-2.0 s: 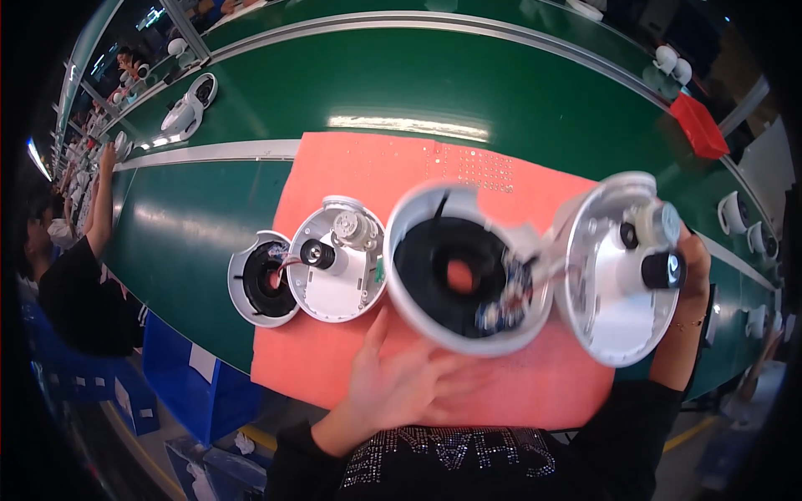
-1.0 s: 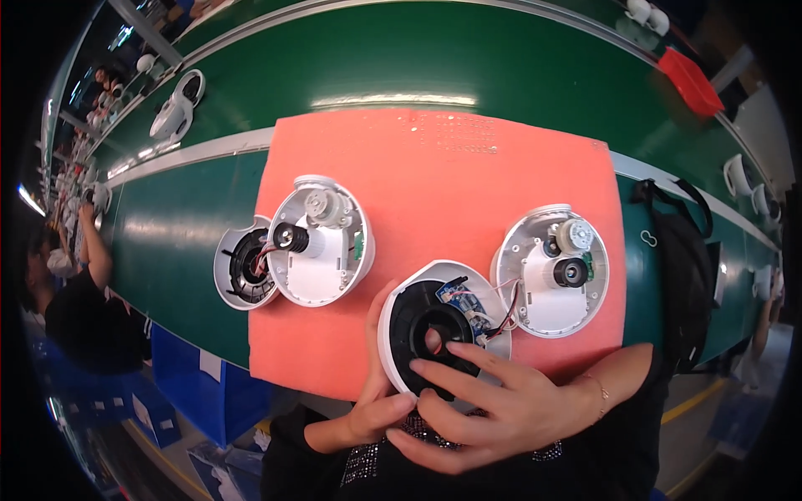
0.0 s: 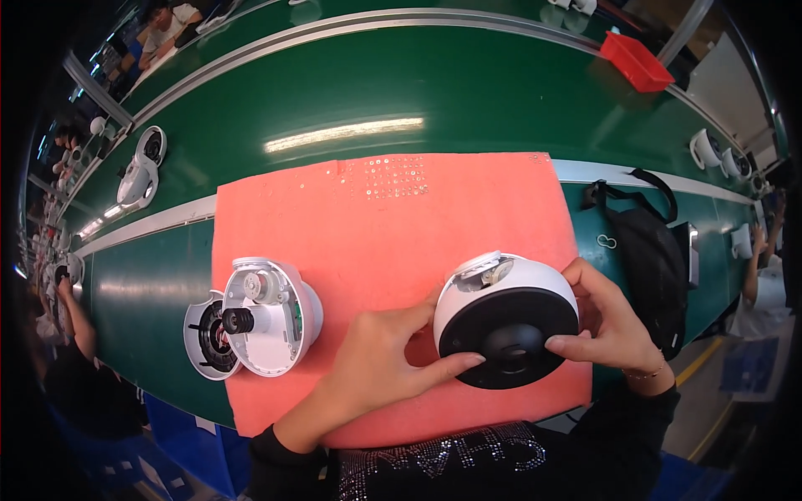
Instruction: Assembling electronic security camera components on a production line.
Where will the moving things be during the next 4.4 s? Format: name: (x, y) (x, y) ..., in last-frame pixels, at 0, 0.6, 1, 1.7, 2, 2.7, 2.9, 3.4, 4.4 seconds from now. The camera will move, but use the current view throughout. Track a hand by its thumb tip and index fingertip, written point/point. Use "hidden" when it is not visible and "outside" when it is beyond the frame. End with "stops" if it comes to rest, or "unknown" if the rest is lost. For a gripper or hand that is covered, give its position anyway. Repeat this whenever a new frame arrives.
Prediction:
white dome security camera: (506, 319) (494, 312) (469, 324) (467, 328) (462, 314) (199, 326) (193, 325) (447, 95) (570, 146)
white dome security camera: (258, 319) (258, 319) (258, 319) (258, 319) (258, 319) (258, 319) (258, 319) (258, 319) (152, 299)
left hand: (468, 357)/(453, 311) (463, 333)/(409, 328) (443, 339)/(394, 331) (439, 349)/(412, 332) (457, 372)/(445, 283) (224, 328)/(289, 247) (218, 315)/(295, 235) (313, 437)/(337, 394) (143, 330)/(160, 309)
right hand: (544, 338)/(551, 293) (532, 272)/(557, 283) (485, 366)/(469, 312) (491, 311)/(486, 270) (479, 353)/(503, 269) (350, 408)/(354, 167) (368, 406)/(391, 150) (485, 91)/(471, 104) (404, 174)/(398, 158)

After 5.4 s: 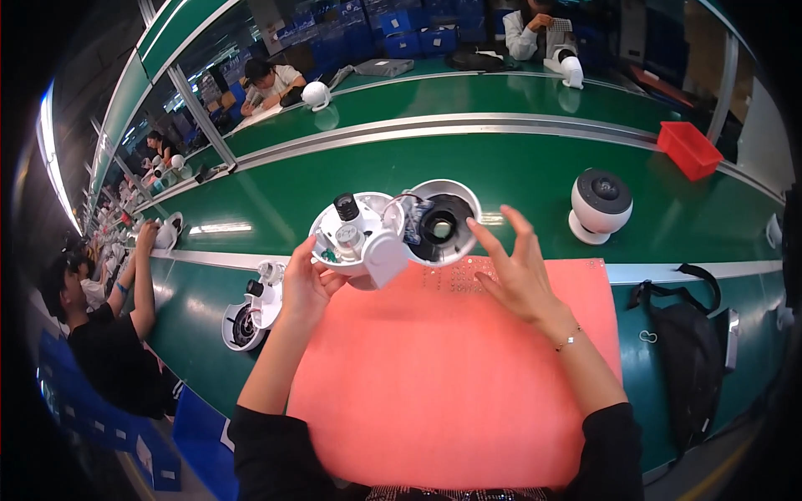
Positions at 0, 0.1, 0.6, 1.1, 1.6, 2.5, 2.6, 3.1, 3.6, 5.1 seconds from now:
white dome security camera: (257, 307) (257, 307) (257, 307) (257, 307) (257, 307) (257, 307) (257, 307) (257, 307) (257, 307) (291, 297)
white dome security camera: (386, 234) (391, 248) (391, 389) (369, 431) (361, 429) (375, 421) (377, 420) (392, 423) (402, 378) (565, 233)
left hand: (309, 235)/(331, 233) (301, 244)/(331, 241) (399, 356)/(408, 358) (314, 387)/(325, 381) (346, 455)/(328, 417) (360, 447)/(339, 445) (362, 446)/(340, 444) (368, 444)/(369, 414) (391, 426)/(359, 354) (283, 312)/(289, 301)
right hand: (490, 268)/(475, 224) (487, 267)/(478, 247) (443, 399)/(435, 355) (399, 448)/(396, 416) (366, 419)/(390, 406) (379, 460)/(349, 443) (379, 465)/(346, 441) (385, 407)/(389, 384) (389, 411)/(407, 330) (543, 226)/(531, 241)

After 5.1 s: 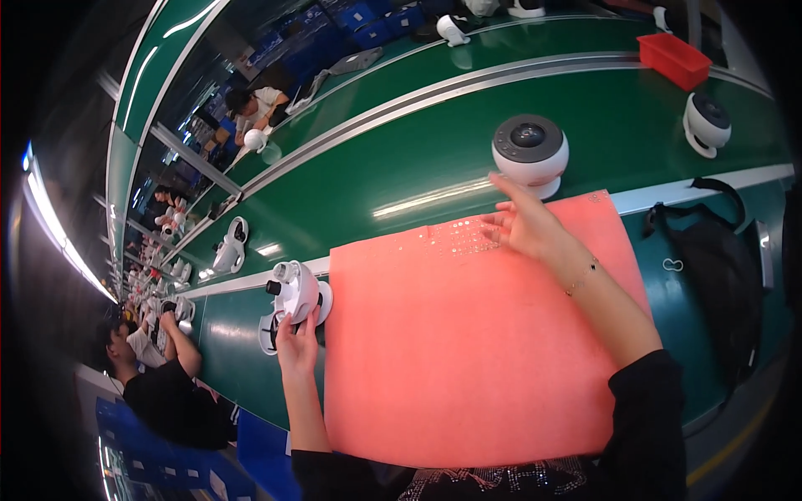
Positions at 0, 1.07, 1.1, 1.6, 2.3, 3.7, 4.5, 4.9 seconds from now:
white dome security camera: (294, 301) (349, 332) (349, 332) (354, 344) (386, 318) (394, 332) (381, 331) (384, 330)
left hand: (288, 315)/(295, 305) (328, 341)/(333, 329) (327, 338)/(333, 325) (326, 376)/(342, 361) (394, 377)/(385, 346) (387, 373)/(382, 354) (365, 345)/(382, 342) (390, 380)/(385, 354)
right hand: (497, 173)/(501, 193) (384, 326)/(363, 302) (374, 350)/(348, 329) (355, 404)/(325, 389) (436, 374)/(420, 327) (426, 381)/(442, 311) (416, 328)/(426, 307) (421, 385)/(419, 337)

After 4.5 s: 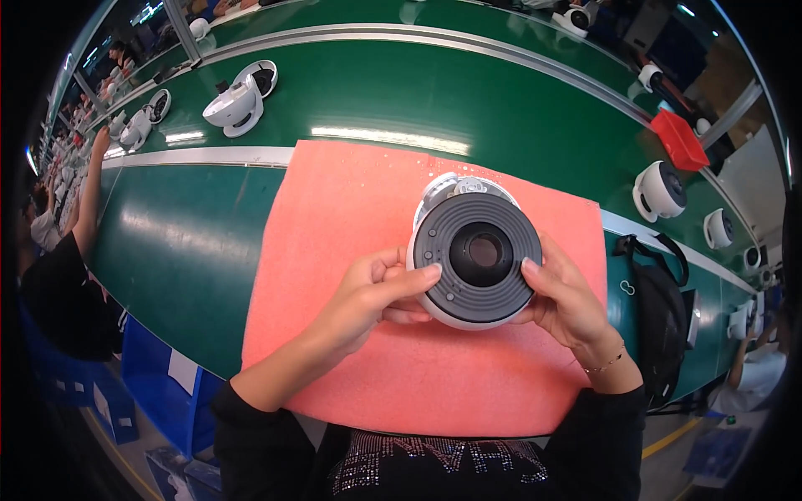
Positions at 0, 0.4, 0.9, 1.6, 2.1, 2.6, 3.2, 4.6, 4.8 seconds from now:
white dome security camera: (474, 253) (492, 252) (500, 237) (503, 236) (492, 239) (487, 225) (475, 218) (503, 188) (530, 200)
left hand: (438, 270)/(437, 269) (445, 328)/(437, 288) (447, 316)/(450, 285) (466, 311)/(459, 282) (463, 303)/(450, 256) (462, 240)/(431, 266) (452, 237)/(409, 269) (487, 277)/(445, 153) (482, 305)/(465, 160)
right hand: (523, 260)/(508, 236) (518, 338)/(542, 272) (530, 321)/(536, 275) (527, 301)/(546, 262) (539, 291)/(538, 225) (518, 208)/(519, 210) (502, 178)/(521, 201) (528, 255)/(550, 149) (554, 333)/(588, 156)

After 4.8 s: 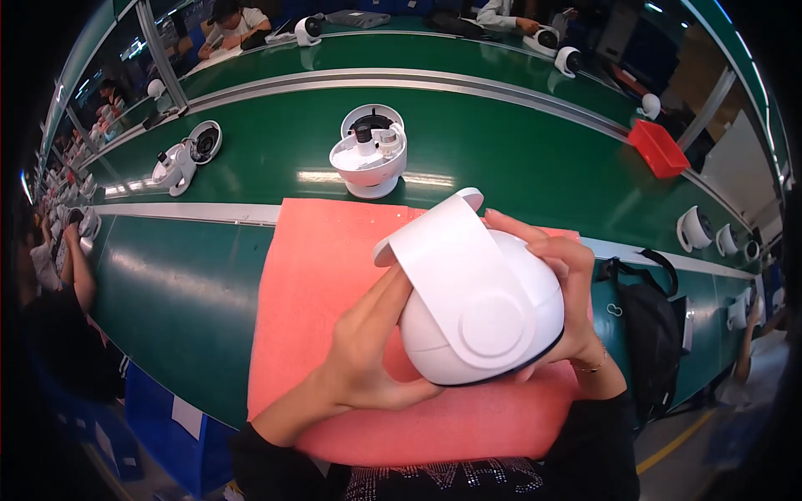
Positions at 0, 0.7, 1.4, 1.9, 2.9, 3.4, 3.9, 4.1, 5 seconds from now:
white dome security camera: (474, 292) (471, 292) (357, 218) (322, 175) (339, 141) (330, 138) (365, 136) (363, 167) (193, 240)
white dome security camera: (370, 153) (370, 153) (370, 153) (370, 153) (370, 153) (370, 153) (370, 153) (370, 153) (480, 206)
left hand: (444, 370)/(418, 254) (439, 370)/(430, 256) (390, 302)/(367, 199) (318, 194)/(354, 139) (385, 159)/(405, 119) (382, 153)/(399, 118) (434, 130)/(426, 114) (411, 164)/(411, 160) (161, 278)/(206, 295)
right hand: (505, 394)/(531, 242) (497, 374)/(517, 244) (500, 256)/(477, 128) (480, 264)/(528, 89) (479, 195)/(548, 93) (500, 174)/(524, 120) (503, 157)/(503, 139) (479, 175)/(487, 159) (554, 226)/(530, 219)

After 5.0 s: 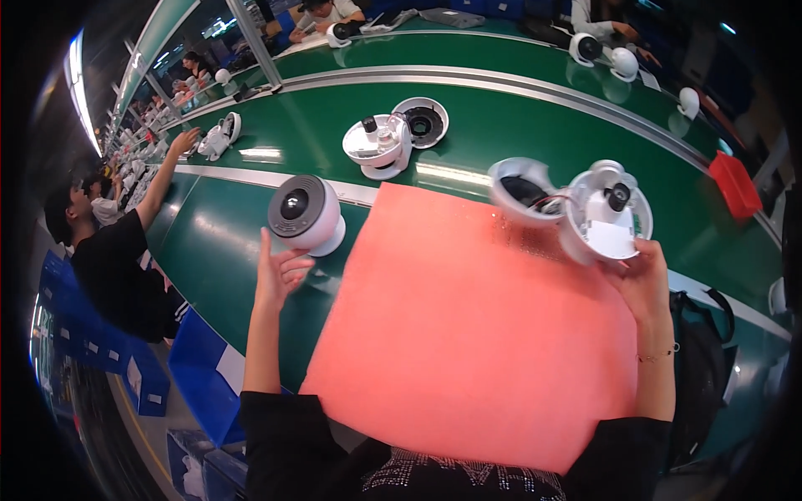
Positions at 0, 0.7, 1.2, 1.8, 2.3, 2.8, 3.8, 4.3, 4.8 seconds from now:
white dome security camera: (583, 210) (459, 349) (367, 335) (486, 345) (430, 307) (388, 281) (454, 301) (481, 312) (494, 296)
left hand: (268, 230)/(308, 254) (348, 343)/(398, 332) (387, 429)/(365, 323) (468, 383)/(468, 348) (418, 348)/(413, 303) (385, 328)/(398, 293) (446, 322)/(412, 311) (477, 333)/(437, 319) (486, 340)/(474, 270)
right hand: (638, 240)/(619, 232) (570, 349)/(556, 315) (398, 446)/(398, 405) (530, 365)/(529, 317) (490, 330)/(479, 288) (437, 302)/(437, 267) (486, 283)/(516, 285) (508, 362)/(484, 328) (506, 329)/(536, 266)

